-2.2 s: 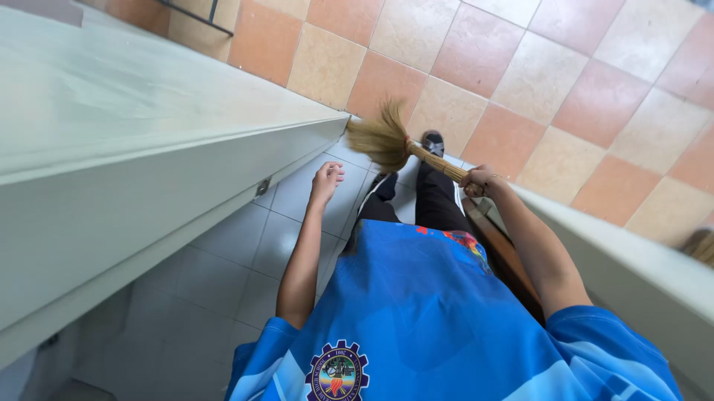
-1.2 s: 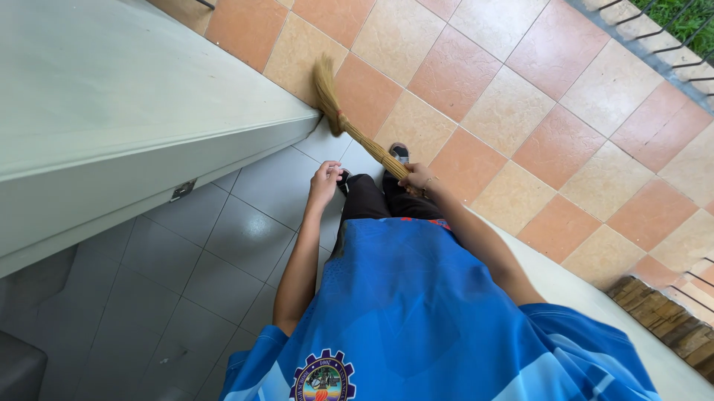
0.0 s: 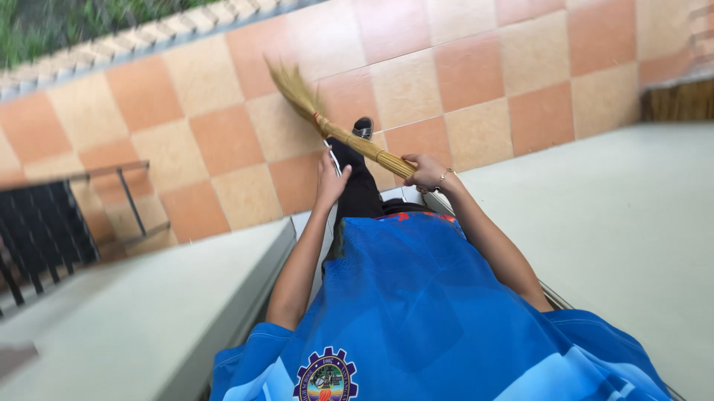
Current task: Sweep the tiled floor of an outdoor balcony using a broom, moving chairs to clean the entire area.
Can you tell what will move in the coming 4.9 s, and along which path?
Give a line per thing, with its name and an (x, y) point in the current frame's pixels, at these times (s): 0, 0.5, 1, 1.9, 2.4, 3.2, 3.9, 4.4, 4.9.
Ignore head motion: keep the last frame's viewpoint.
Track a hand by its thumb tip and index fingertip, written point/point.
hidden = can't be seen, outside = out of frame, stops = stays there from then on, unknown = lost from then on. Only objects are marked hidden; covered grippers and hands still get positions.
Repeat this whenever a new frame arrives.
straw broom: (332, 130) (391, 27) outside outside outside outside outside outside outside
left hand: (349, 166)/(329, 145) (413, 103)/(433, 91) (552, 67)/(570, 67) outside outside outside outside outside outside
right hand: (405, 184)/(399, 160) (441, 124)/(440, 101) (539, 96)/(545, 82) (673, 57)/(670, 63) outside outside outside outside (672, 89)/(671, 91)

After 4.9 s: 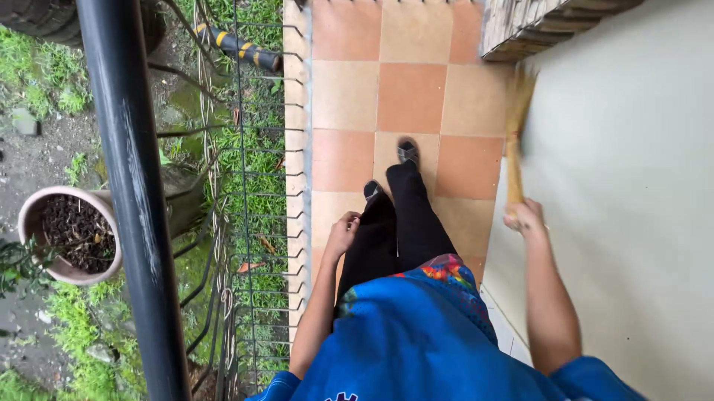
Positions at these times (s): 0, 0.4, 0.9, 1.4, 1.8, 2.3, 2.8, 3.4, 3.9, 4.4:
straw broom: (513, 147) (365, 131) (469, 148) (327, 144) (287, 153) (346, 157) (428, 192) (473, 136) (288, 118) (416, 118)
left hand: (358, 218)/(359, 215) (353, 225)/(354, 222) (362, 214)/(364, 212) (341, 205)/(343, 203) (325, 160)/(347, 163) (368, 123)/(373, 124) (435, 159)/(441, 149) (452, 117)/(434, 99) (384, 99)/(378, 95) (390, 63)/(393, 54)
right hand: (508, 204)/(510, 204) (387, 180)/(389, 179) (510, 237)/(507, 229) (371, 185)/(369, 184) (349, 198)/(350, 203) (397, 111)/(406, 112) (473, 130)/(476, 129) (456, 85)/(452, 93) (327, 45)/(315, 47) (398, 19)/(396, 36)

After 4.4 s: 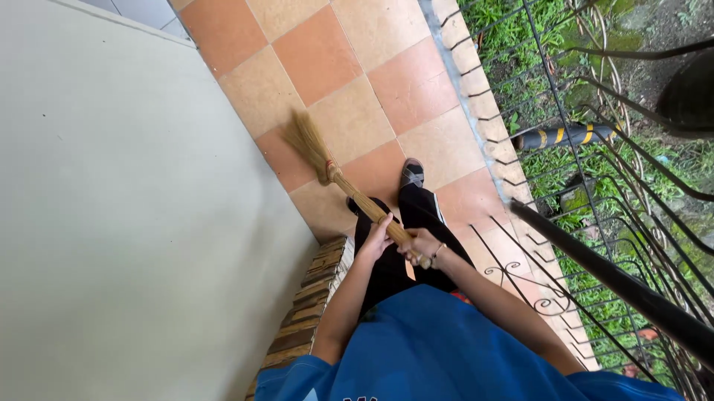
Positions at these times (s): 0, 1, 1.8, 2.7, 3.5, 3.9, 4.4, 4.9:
straw broom: (344, 185) (287, 190) (241, 157) (337, 14) outside (304, 52) outside (238, 88)
left hand: (391, 213)/(393, 218) (347, 204)/(362, 205) (304, 182)/(312, 186) (350, 133)/(359, 136) (363, 130)/(372, 131) (362, 117)/(372, 117) (349, 121)/(357, 121) (316, 109)/(322, 116)
right hand: (401, 249)/(396, 236) (360, 229)/(356, 221) (310, 211)/(310, 197) (410, 128)/(412, 90) (438, 98)/(447, 61) (392, 117)/(390, 95) (451, 88)/(456, 55) (326, 119)/(315, 99)

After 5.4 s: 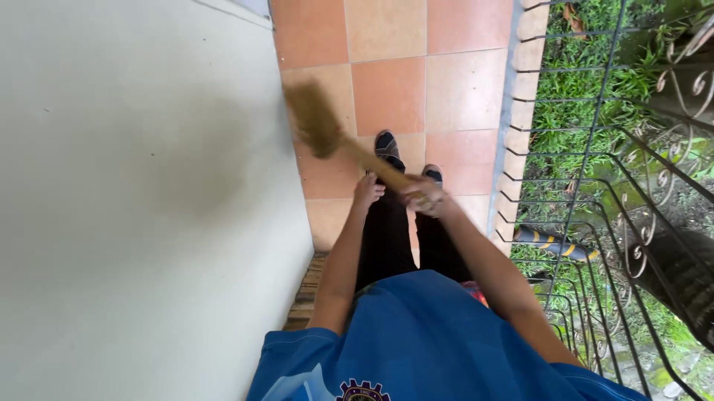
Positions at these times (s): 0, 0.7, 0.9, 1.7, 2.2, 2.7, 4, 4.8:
straw broom: (346, 145) (347, 56) (299, 86) outside outside outside outside outside
left hand: (371, 172)/(378, 180) (349, 156)/(354, 160) (350, 145)/(354, 144) (377, 94)/(381, 98) (330, 67)/(336, 70) (288, 28)/(294, 33) (275, 51)/(279, 57) (250, 54)/(256, 59)
right hand: (403, 190)/(403, 176) (404, 175)/(410, 139) (356, 151)/(352, 135) (481, 71)/(487, 51) (379, 69)/(376, 66) (467, 1)/outside outside outside

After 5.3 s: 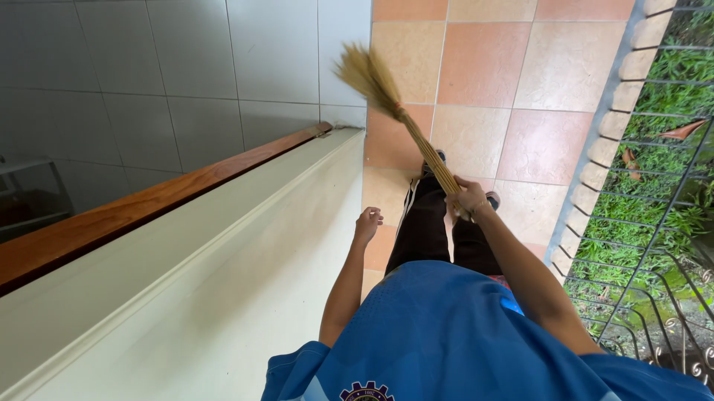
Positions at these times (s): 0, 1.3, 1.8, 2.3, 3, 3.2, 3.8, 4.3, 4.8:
straw broom: (406, 120) (520, 111) (509, 96) (553, 59) (493, 76) (557, 59) (450, 59) (659, 77) (573, 57)
left hand: (378, 209)/(380, 210) (402, 189)/(402, 191) (404, 160)/(404, 158) (419, 147)/(419, 147) (397, 172)/(396, 172) (396, 172)/(395, 172) (418, 130)/(418, 130) (436, 71)/(438, 75) outside/(522, 2)
right hand: (444, 199)/(448, 174) (493, 219)/(513, 195) (548, 154)/(538, 153) (505, 162)/(507, 162) (519, 134)/(522, 137) (559, 123)/(560, 127) (500, 143)/(500, 142) (605, 148)/(605, 150) (529, 135)/(513, 132)

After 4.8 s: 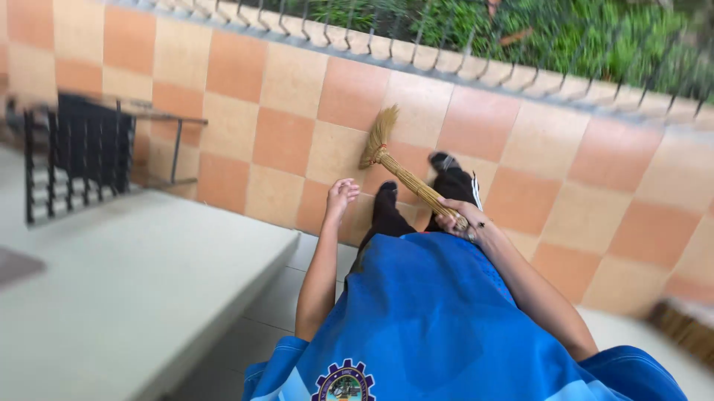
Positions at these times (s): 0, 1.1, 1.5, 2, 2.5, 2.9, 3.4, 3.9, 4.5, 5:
straw broom: (394, 167) (504, 258) (522, 118) (524, 192) (593, 122) (660, 173) (600, 240) (618, 156) (614, 228) (493, 154)
left hand: (348, 181)/(353, 179) (412, 191)/(413, 185) (388, 196)/(391, 195) (405, 175)/(408, 174) (451, 174)/(455, 174) (502, 170)/(503, 166) (462, 198)/(463, 187) (458, 194)/(459, 190) (487, 182)/(489, 180) (455, 190)/(452, 198)
right hand: (442, 200)/(438, 209) (493, 227)/(498, 228) (505, 197)/(513, 179) (530, 248)/(531, 244) (567, 203)/(575, 190) (635, 272)/(631, 262) (578, 226)/(579, 230) (591, 237)/(594, 236) (561, 265)/(565, 265) (493, 237)/(490, 237)

